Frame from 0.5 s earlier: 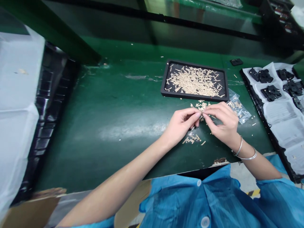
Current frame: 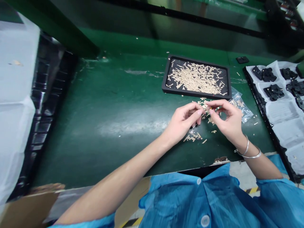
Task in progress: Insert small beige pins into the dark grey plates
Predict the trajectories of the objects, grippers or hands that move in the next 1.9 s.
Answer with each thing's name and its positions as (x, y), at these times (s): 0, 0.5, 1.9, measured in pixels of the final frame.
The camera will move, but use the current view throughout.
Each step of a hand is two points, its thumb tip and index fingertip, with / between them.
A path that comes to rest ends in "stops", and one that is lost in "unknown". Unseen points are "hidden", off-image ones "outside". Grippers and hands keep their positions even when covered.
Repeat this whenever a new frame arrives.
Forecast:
right hand: (210, 111)/(205, 106) (209, 108)/(208, 109) (217, 103)/(212, 103)

